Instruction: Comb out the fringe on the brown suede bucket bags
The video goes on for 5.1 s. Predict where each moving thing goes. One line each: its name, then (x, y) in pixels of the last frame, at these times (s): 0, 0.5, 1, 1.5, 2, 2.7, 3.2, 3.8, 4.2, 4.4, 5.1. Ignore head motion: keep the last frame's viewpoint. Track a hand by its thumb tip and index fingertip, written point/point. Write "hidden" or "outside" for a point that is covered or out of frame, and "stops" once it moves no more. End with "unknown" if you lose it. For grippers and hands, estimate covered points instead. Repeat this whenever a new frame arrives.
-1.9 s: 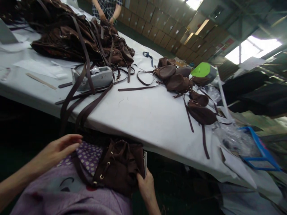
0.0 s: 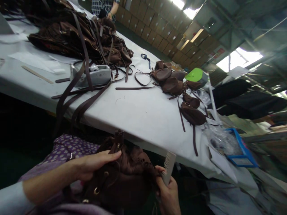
brown suede fringed bucket bag: (122, 179) (127, 188) (120, 186) (110, 181) (119, 175) (131, 177) (127, 185) (130, 188) (127, 193) (126, 196) (123, 203)
pale plastic comb: (168, 169) (172, 182) (194, 194) (115, 174) (131, 154) (151, 149) (131, 173) (167, 163) (133, 173) (140, 161) (137, 171)
left hand: (121, 152)/(124, 157) (123, 160)/(123, 157) (118, 144)/(125, 146) (115, 144)/(125, 154) (122, 147)/(132, 155) (135, 187)/(141, 181) (132, 181)/(135, 174) (127, 176)/(132, 171) (124, 205)/(135, 176) (123, 213)/(136, 184) (128, 190)/(130, 174)
right hand: (154, 171)/(153, 169) (161, 179)/(159, 175) (166, 192)/(162, 170) (130, 180)/(122, 169) (142, 161)/(136, 151) (157, 159)/(152, 151) (143, 182)/(135, 172) (166, 169)/(160, 165) (143, 188)/(136, 181) (150, 171)/(146, 168) (147, 185)/(140, 178)

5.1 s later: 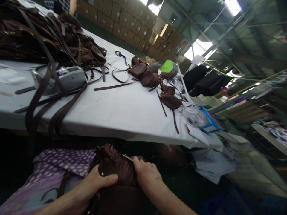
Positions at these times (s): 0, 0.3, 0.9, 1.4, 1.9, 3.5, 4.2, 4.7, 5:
brown suede fringed bucket bag: (118, 184) (123, 184) (122, 187) (115, 190) (114, 188) (119, 178) (113, 169) (111, 175) (110, 166)
pale plastic comb: (129, 158) (147, 142) (154, 143) (126, 177) (128, 174) hidden (144, 148) (137, 152) (136, 152)
left hand: (120, 172)/(122, 161) (118, 177)/(120, 164) (107, 156)/(121, 166) (112, 156)/(126, 172) (113, 159)/(125, 173) (118, 180)/(121, 163) (100, 162)/(109, 153) (111, 157)/(112, 143) (123, 194)/(133, 175)
right hand: (140, 166)/(134, 163) (152, 149)/(150, 150) (157, 150)/(155, 151) (141, 180)/(136, 177) (142, 179)/(137, 180) unknown

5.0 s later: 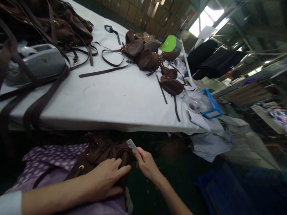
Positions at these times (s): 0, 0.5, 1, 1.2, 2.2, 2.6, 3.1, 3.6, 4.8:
brown suede fringed bucket bag: (102, 164) (115, 166) (117, 171) (120, 173) (131, 195) (133, 181) (136, 113) (130, 109) (103, 103)
pale plastic comb: (132, 146) (151, 156) (160, 149) (147, 145) (112, 166) (187, 134) (164, 106) (151, 105) (99, 99)
left hand: (118, 193)/(129, 172) (129, 202)/(128, 197) (126, 213)/(129, 209) outside outside (109, 185)/(100, 182) (120, 84)/(112, 76) (117, 99)/(118, 95) (94, 83)/(98, 86)
right hand: (135, 150)/(135, 157) (154, 163)/(151, 165) (168, 157)/(165, 156) (148, 152)/(147, 151) (112, 183)/(124, 169) (167, 148)/(168, 152) (156, 105)/(158, 112) (145, 107)/(148, 113) (99, 91)/(98, 91)

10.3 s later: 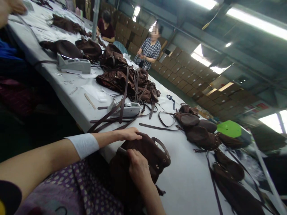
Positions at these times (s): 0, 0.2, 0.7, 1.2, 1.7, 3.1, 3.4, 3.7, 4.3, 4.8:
brown suede fringed bucket bag: (139, 164) (137, 161) (139, 159) (138, 157) (136, 155) (141, 156) (145, 154) (145, 154) (142, 153) (142, 156)
pale plastic comb: (124, 151) (91, 194) (115, 175) (154, 165) (117, 187) (103, 208) (128, 147) (125, 153) (115, 198) (133, 169)
left hand: (142, 137)/(140, 140) (142, 132)/(141, 134) (142, 134)/(140, 136) (141, 127)/(139, 128) (137, 127)/(135, 129) (141, 126)/(136, 126) (147, 127)/(142, 125) (149, 127)/(144, 126) (141, 125)/(137, 124) (149, 153)/(153, 145)
right hand: (132, 158)/(126, 155) (109, 194)/(106, 192) (126, 175)/(122, 176) (153, 170)/(148, 164) (124, 194)/(121, 194) (113, 208)/(107, 204) (137, 155)/(132, 147) (134, 160)/(127, 154) (129, 198)/(123, 190) (142, 173)/(137, 171)

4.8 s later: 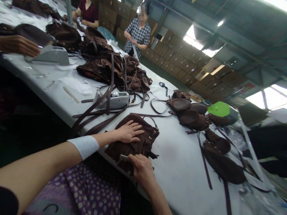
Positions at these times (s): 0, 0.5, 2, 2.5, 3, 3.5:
brown suede fringed bucket bag: (133, 143) (133, 146) (133, 143) (138, 153) (139, 203) outside
pale plastic comb: (125, 157) (118, 202) hidden (145, 206) outside outside
left hand: (140, 140)/(144, 132) (139, 138)/(143, 130) (121, 119)/(120, 120) (130, 148)/(127, 148) (124, 180)/(139, 174) outside
right hand: (134, 160)/(129, 159) (133, 198)/(128, 196) unknown

